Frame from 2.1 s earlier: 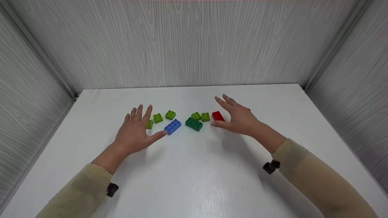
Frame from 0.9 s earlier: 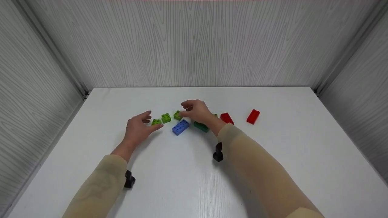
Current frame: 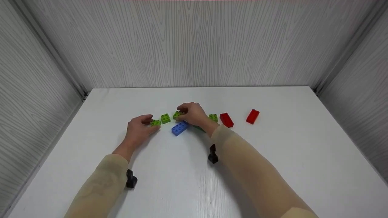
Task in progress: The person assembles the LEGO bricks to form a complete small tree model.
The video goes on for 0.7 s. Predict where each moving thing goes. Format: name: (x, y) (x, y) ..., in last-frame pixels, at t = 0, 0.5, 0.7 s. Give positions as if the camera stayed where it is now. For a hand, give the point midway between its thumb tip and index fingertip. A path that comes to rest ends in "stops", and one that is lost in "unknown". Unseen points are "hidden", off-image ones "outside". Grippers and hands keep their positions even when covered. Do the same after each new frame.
lime green square brick: (178, 116) (182, 111) (188, 110)
right hand: (174, 111) (178, 107) (184, 106)

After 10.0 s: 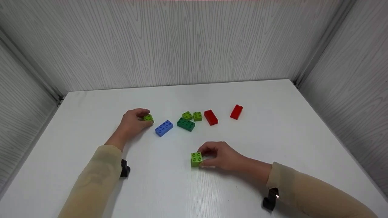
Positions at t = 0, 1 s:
lime green square brick: (149, 119) (172, 130)
left hand: (149, 115) (174, 127)

